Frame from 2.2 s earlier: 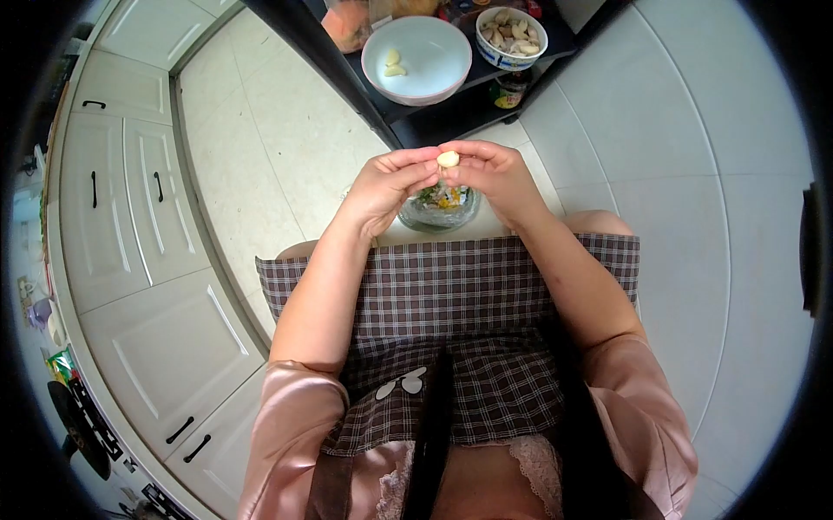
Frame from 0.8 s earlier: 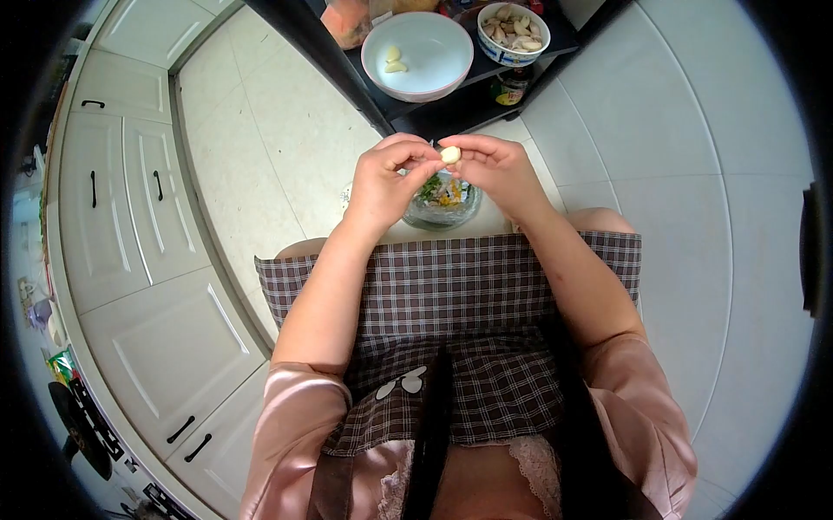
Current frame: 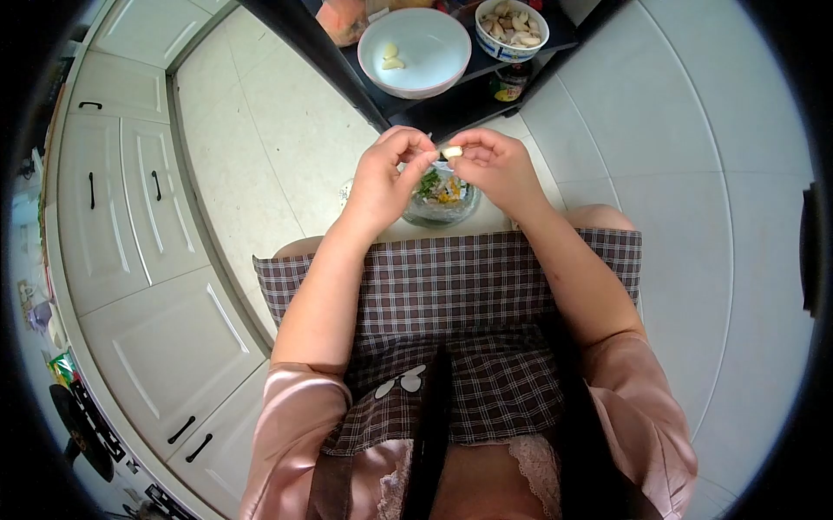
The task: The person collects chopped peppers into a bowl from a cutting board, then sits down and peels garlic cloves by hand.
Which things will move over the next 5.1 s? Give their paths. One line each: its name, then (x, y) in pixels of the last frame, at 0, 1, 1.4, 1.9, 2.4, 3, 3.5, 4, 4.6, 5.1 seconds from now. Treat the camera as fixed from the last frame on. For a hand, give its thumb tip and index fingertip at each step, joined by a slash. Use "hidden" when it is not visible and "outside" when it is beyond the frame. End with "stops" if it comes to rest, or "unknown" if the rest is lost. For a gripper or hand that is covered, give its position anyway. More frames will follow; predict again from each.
plump garlic clove: (453, 152) (443, 84) (415, 46) stops
slender garlic clove: hidden hidden hidden (513, 15) (449, 149) (452, 158) (461, 163) (462, 151) (455, 156) (453, 153)
left hand: (436, 160)/(432, 154) (447, 173)/(442, 172) (441, 179)/(437, 177) (453, 176)/(446, 172) (440, 162)/(439, 147) (443, 165)/(442, 161) (418, 144)/(423, 150) (438, 158)/(439, 151) (443, 168)/(446, 166) (446, 171)/(448, 167)
right hand: (455, 162)/(452, 147) (449, 94)/(453, 75) (509, 17)/(515, 11) (516, 22)/(519, 22) (458, 137)/(445, 136) (460, 154)/(451, 151) (470, 164)/(456, 157) (470, 150)/(462, 145) (464, 157)/(456, 149) (457, 160)/(452, 150)

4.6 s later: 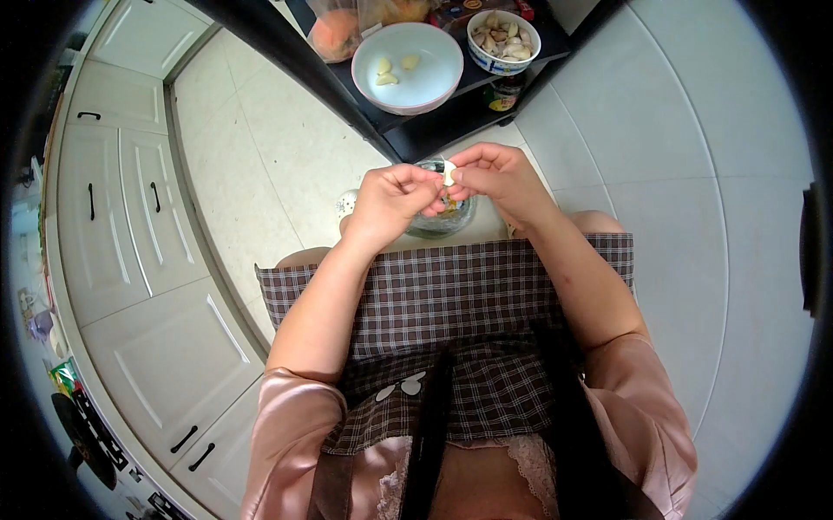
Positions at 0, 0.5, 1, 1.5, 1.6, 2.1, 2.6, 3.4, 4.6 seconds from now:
left hand: (438, 184)/(440, 182) (440, 187)/(442, 183) (421, 167)/(418, 166) (436, 182)/(438, 178) (436, 181)/(437, 179) (433, 191)/(431, 192) (430, 178)/(431, 175) (427, 173)/(425, 169) (432, 181)/(434, 181)

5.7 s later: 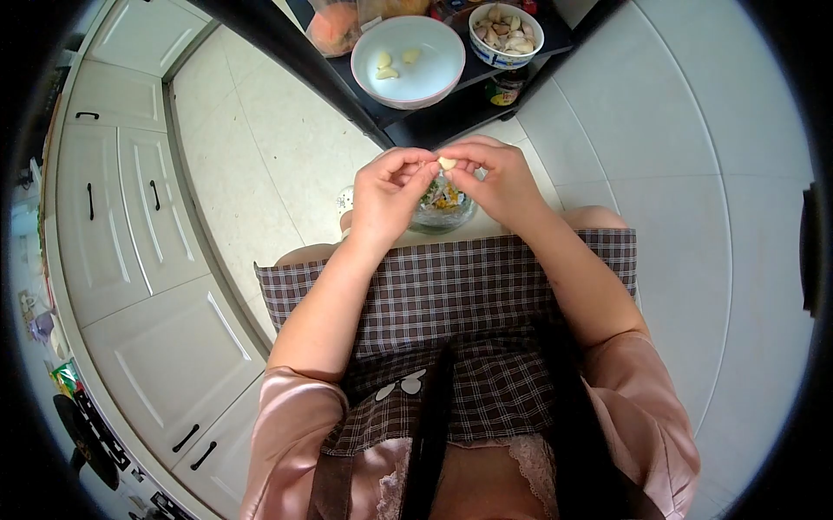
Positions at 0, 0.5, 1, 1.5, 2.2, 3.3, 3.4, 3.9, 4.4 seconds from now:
slender garlic clove: (446, 162) (446, 165) (445, 166) (462, 144) (443, 160) (449, 152) (447, 156) (443, 158) (444, 166)
right hand: (454, 171)/(447, 157) (456, 173)/(444, 153) (454, 163)/(447, 161) (468, 137)/(455, 139) (451, 156)/(437, 155) (459, 148)/(443, 142) (458, 150)/(440, 146) (453, 161)/(439, 152) (450, 169)/(439, 158)

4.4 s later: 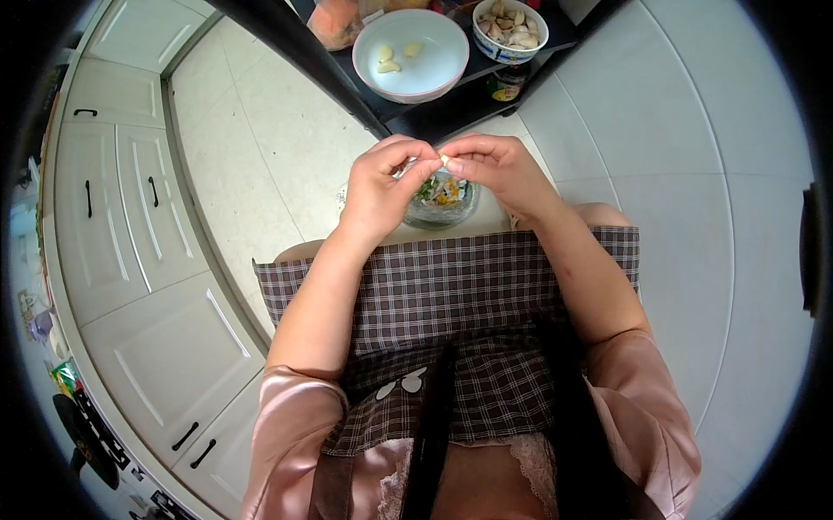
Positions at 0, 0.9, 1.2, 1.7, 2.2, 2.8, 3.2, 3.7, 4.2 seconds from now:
slender garlic clove: (446, 161) (456, 144) (451, 151) (447, 156) (450, 149) (449, 157) (447, 159) (452, 151) (454, 149)
left hand: (438, 166)/(433, 161) (430, 153)/(428, 147) (431, 155)/(433, 148) (434, 159)/(434, 153) (425, 149)/(427, 145) (440, 164)/(441, 152) (438, 166)/(436, 157) (435, 160)/(434, 157) (437, 157)/(437, 152)
right hand: (453, 164)/(441, 153) (470, 137)/(456, 138) (466, 145)/(453, 141) (460, 147)/(446, 148) (468, 138)/(458, 143) (463, 147)/(455, 151) (456, 152)/(455, 152) (462, 140)/(447, 138) (465, 135)/(455, 138)

